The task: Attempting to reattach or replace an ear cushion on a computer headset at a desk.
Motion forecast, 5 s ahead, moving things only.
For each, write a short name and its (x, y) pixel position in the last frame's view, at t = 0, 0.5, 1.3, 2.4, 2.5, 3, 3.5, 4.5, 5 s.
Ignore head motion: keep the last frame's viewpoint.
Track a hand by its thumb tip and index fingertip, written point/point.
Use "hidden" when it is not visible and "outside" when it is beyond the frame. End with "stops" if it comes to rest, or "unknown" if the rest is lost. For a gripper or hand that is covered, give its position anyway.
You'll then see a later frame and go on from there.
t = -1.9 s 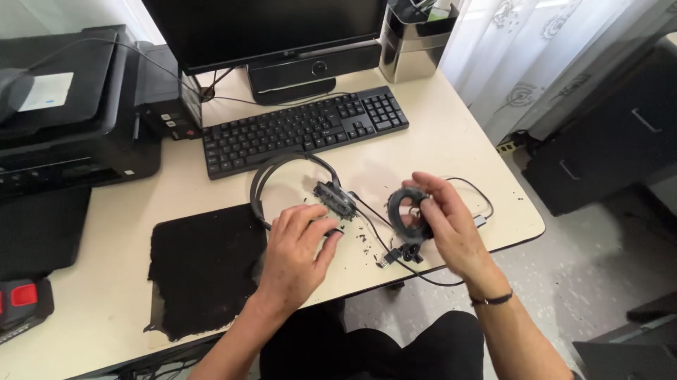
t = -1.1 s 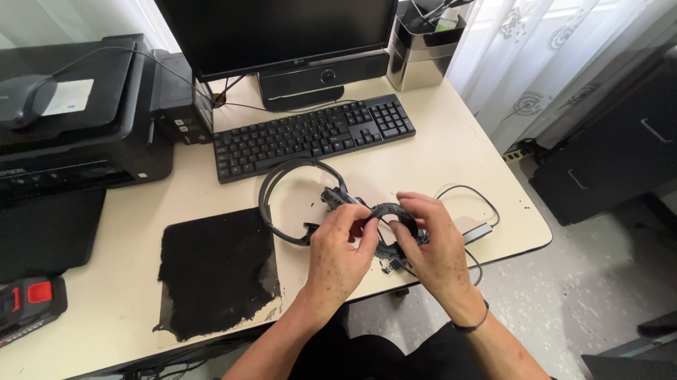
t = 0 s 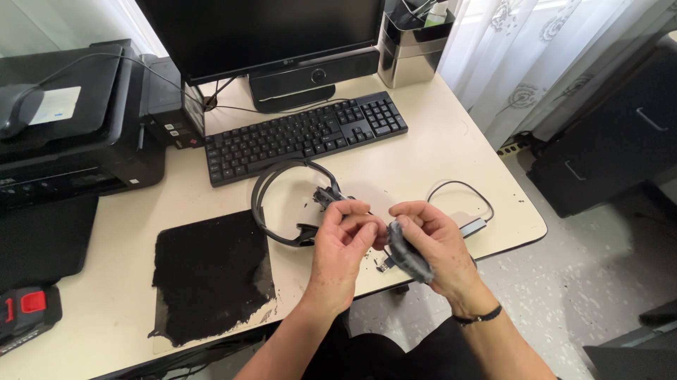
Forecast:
grey and black ear cushion: (408, 251) (387, 243) (381, 241) (374, 239) (377, 231) (386, 231) (391, 230) (386, 231) (388, 222)
left hand: (374, 226)/(366, 211) (369, 245)/(369, 240) (363, 228)/(369, 220) (341, 229)/(349, 228) (342, 229)/(351, 227) (364, 251)/(355, 246) (375, 231)/(366, 228) (360, 240)/(356, 237) (366, 245)/(354, 231)
right hand: (390, 216)/(382, 208) (405, 216)/(406, 211) (390, 245)/(393, 219) (401, 234)/(391, 236) (404, 230)/(396, 226) (414, 231)/(409, 229) (408, 242)/(399, 242) (396, 230)/(392, 235) (405, 233)/(397, 236)

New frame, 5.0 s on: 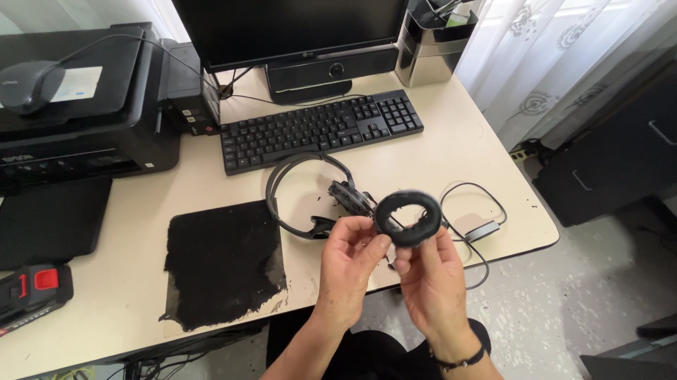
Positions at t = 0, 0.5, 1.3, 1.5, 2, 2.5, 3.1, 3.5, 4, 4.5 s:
black wired headset: (318, 197) (318, 197) (318, 197) (318, 197) (318, 197) (312, 195) (306, 204) (300, 212) stops
grey and black ear cushion: (408, 218) (412, 235) (373, 252) (375, 259) (372, 235) (340, 219) (360, 208) (371, 224) (336, 238) (334, 236)
left hand: (386, 239)/(374, 225) (386, 243)/(385, 245) (368, 252)/(372, 247) (371, 266)/(374, 256) (364, 268)/(351, 220) (331, 244)/(313, 205) (315, 241)/(321, 231) (316, 249)/(329, 238) (329, 253)/(330, 240) (332, 254)/(325, 245)
right hand: (425, 230)/(416, 233) (413, 238)/(405, 245) (400, 230)/(389, 235) (405, 236)/(394, 234) (386, 237)/(388, 218) (347, 207)/(342, 206) (367, 198)/(356, 191) (372, 212)/(359, 204) (339, 225)/(329, 208) (334, 228)/(327, 221)

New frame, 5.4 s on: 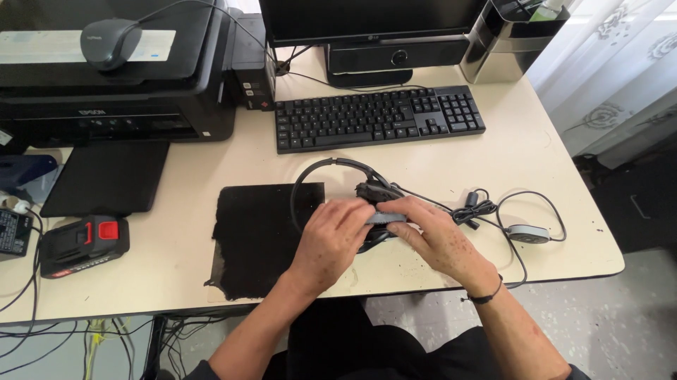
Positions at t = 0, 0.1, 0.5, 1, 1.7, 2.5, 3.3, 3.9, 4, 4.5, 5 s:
black wired headset: (347, 194) (349, 193) (348, 194) (348, 194) (350, 195) (356, 204) (361, 203) (363, 203) (364, 201) (376, 201) (380, 195)
grey and black ear cushion: (385, 218) (386, 219) (383, 218) (386, 217) (392, 228) (390, 242) (397, 237) (399, 233) (401, 232) (410, 235) (403, 235)
left hand: (369, 225)/(375, 206) (369, 220)/(376, 211) (370, 218)/(376, 212) (380, 221)/(385, 213) (382, 233)/(381, 226) (382, 257)/(384, 247) (388, 246)/(389, 241) (376, 235)/(394, 229) (379, 232)/(395, 228) (394, 238)/(404, 229) (392, 243)/(404, 225)
right hand: (389, 228)/(377, 207) (389, 226)/(379, 208) (398, 221)/(390, 212) (395, 219)/(391, 216) (400, 228)/(398, 227) (402, 244)/(401, 246) (414, 242)/(409, 238) (415, 242)/(409, 238) (419, 242)/(414, 237) (425, 246)/(419, 240) (431, 247)/(423, 239)

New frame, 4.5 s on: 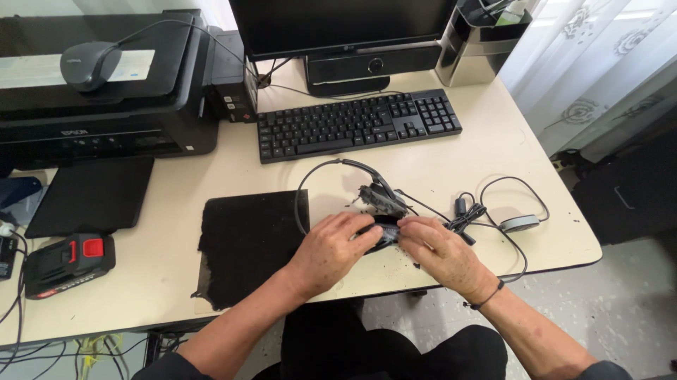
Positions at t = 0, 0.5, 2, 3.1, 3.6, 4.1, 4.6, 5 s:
black wired headset: (352, 203) (356, 197) (358, 186) (357, 201) (343, 208) (343, 209) (365, 188) (387, 208)
grey and black ear cushion: (387, 234) (380, 234) (386, 211) (387, 213) (377, 218) (369, 219) (368, 195) (384, 190)
left hand: (372, 238)/(381, 228) (371, 243)/(382, 225) (382, 220)/(381, 210) (384, 222)/(391, 209) (376, 246)/(376, 202) (377, 242)/(368, 224) (392, 219)/(374, 199) (382, 207)/(378, 185)
right hand: (402, 243)/(396, 239) (407, 245)/(400, 237) (406, 212)/(395, 195) (388, 234)/(404, 200) (378, 241)/(398, 207) (408, 220)/(408, 218) (364, 242)/(412, 184) (384, 241)/(425, 184)

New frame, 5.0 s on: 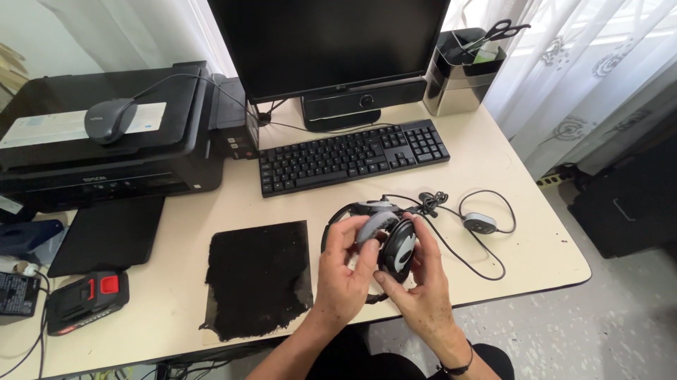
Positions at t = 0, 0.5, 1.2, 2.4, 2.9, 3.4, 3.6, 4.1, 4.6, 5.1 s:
black wired headset: (379, 243) (388, 245) (393, 255) (393, 258) (387, 255) (380, 247) (376, 247) (366, 245) (369, 252) (365, 244)
grey and black ear cushion: (374, 227) (376, 224) (382, 234) (379, 241) (378, 237) (374, 240) (373, 241) (361, 240) (368, 243) (370, 249)
left hand: (373, 243)/(369, 222) (376, 223)/(378, 215) (386, 236)/(386, 218) (380, 244)/(385, 224) (371, 242)/(381, 225) (384, 259)/(384, 230) (384, 267)/(382, 233) (379, 275)/(363, 238) (380, 275)/(366, 240) (383, 278)/(371, 247)
right hand: (378, 273)/(414, 218) (383, 282)/(415, 227) (384, 292)/(422, 241) (386, 293)/(412, 258) (384, 294)/(402, 259) (381, 285)/(402, 256) (378, 285)/(396, 261) (386, 295)/(391, 252) (397, 254)/(398, 238) (398, 245)/(398, 244)

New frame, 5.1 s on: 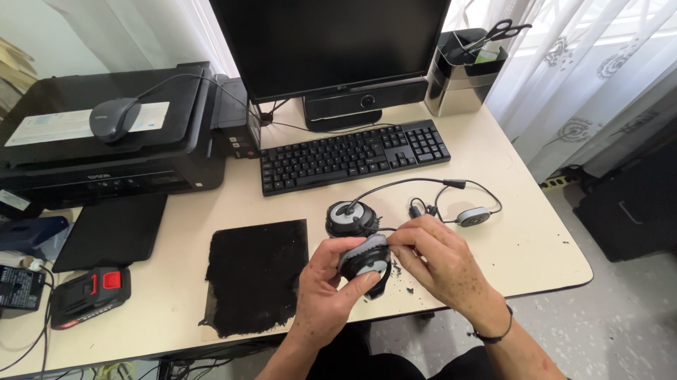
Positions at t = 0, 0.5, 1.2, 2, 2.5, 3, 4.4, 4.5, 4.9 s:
black wired headset: (360, 242) (356, 241) (359, 237) (357, 228) stops
grey and black ear cushion: (365, 247) (363, 246) (366, 246) (378, 244) (374, 247) (379, 252) (381, 256) (379, 255) (380, 250)
left hand: (377, 276)/(366, 245) (374, 275)/(364, 246) (380, 269)/(373, 240) (391, 268)/(393, 250) (389, 269)/(369, 227) (389, 269)/(386, 247) (383, 272)/(378, 250) (382, 271)/(375, 250) (384, 263)/(371, 246)
right hand: (392, 243)/(393, 242) (393, 239)/(393, 238) (385, 238)/(396, 246) (398, 244)/(406, 252) (400, 255)/(397, 226) (401, 252)/(389, 237) (391, 274)/(395, 260) (389, 271)/(393, 256) (389, 266)/(392, 251)

